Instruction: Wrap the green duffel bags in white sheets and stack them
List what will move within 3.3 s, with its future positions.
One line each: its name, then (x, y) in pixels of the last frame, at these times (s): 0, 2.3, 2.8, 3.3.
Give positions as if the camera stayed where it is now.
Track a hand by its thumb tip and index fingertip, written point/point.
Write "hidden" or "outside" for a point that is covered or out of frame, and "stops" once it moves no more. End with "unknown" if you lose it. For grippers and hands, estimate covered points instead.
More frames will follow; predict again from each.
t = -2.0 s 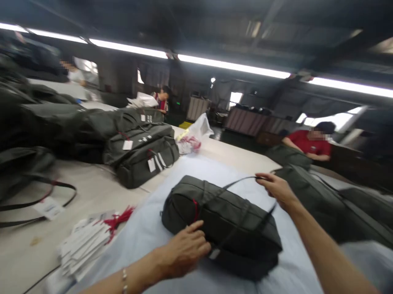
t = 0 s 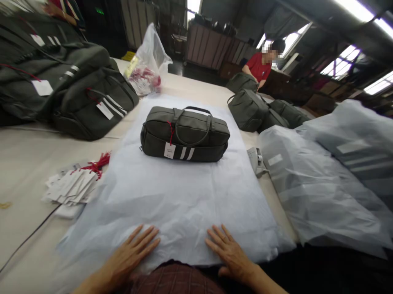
green duffel bag with white stripes: (185, 136) (190, 130) (187, 126) (184, 121)
white wrapping sheet: (181, 188) (181, 188) (175, 126) (180, 113)
left hand: (141, 264)/(159, 241) (176, 134)/(179, 123) unknown
right hand: (219, 265)/(207, 238) (206, 101)/(206, 102) (197, 113)/(198, 108) (200, 99)/(200, 101)

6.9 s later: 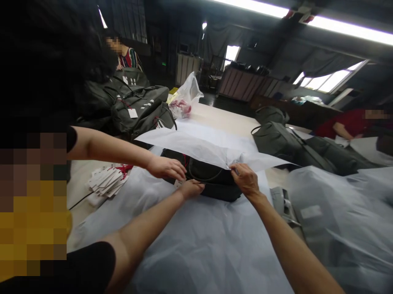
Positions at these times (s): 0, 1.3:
left hand: (207, 184)/(208, 179) (199, 182)/(199, 187)
right hand: (234, 168)/(230, 169) (236, 202)/(232, 199)

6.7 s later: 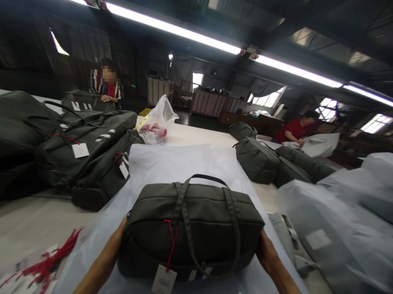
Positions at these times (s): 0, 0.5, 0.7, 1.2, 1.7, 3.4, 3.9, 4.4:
green duffel bag with white stripes: (193, 230) (207, 267) stops
white wrapping sheet: (187, 171) (187, 171) (187, 171) (176, 169) (167, 169) (170, 171) (165, 171) (207, 232)
left hand: (122, 217)/(129, 211) (125, 184)/(116, 181) (140, 172)/(129, 168) (143, 171)/(142, 173) (142, 166)/(141, 170) unknown
right hand: (254, 222)/(246, 216) (256, 186)/(252, 183) (188, 172)/(189, 164) (169, 193)/(167, 188) (184, 182)/(178, 185) (202, 147)/(204, 147) (225, 169)/(227, 176) (215, 253)/(214, 262)

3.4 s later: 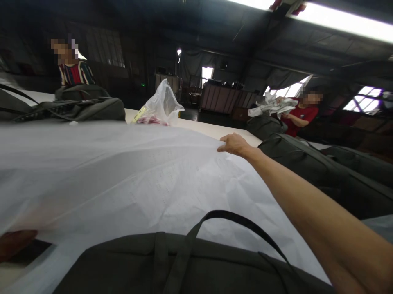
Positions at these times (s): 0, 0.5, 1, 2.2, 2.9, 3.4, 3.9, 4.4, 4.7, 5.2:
white wrapping sheet: (166, 188) (121, 228) hidden hidden hidden hidden hidden hidden hidden hidden
right hand: (218, 149)/(220, 148) (370, 281)/outside unknown

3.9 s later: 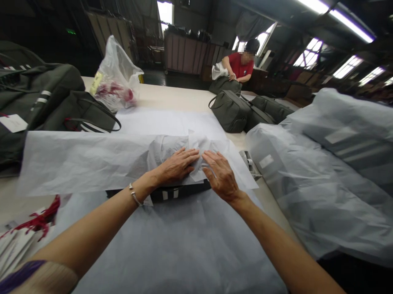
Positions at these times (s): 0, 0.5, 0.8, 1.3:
white wrapping sheet: (172, 171) (175, 178) (173, 218) (163, 228)
right hand: (205, 171)/(201, 157) (202, 194)/(199, 179) outside outside

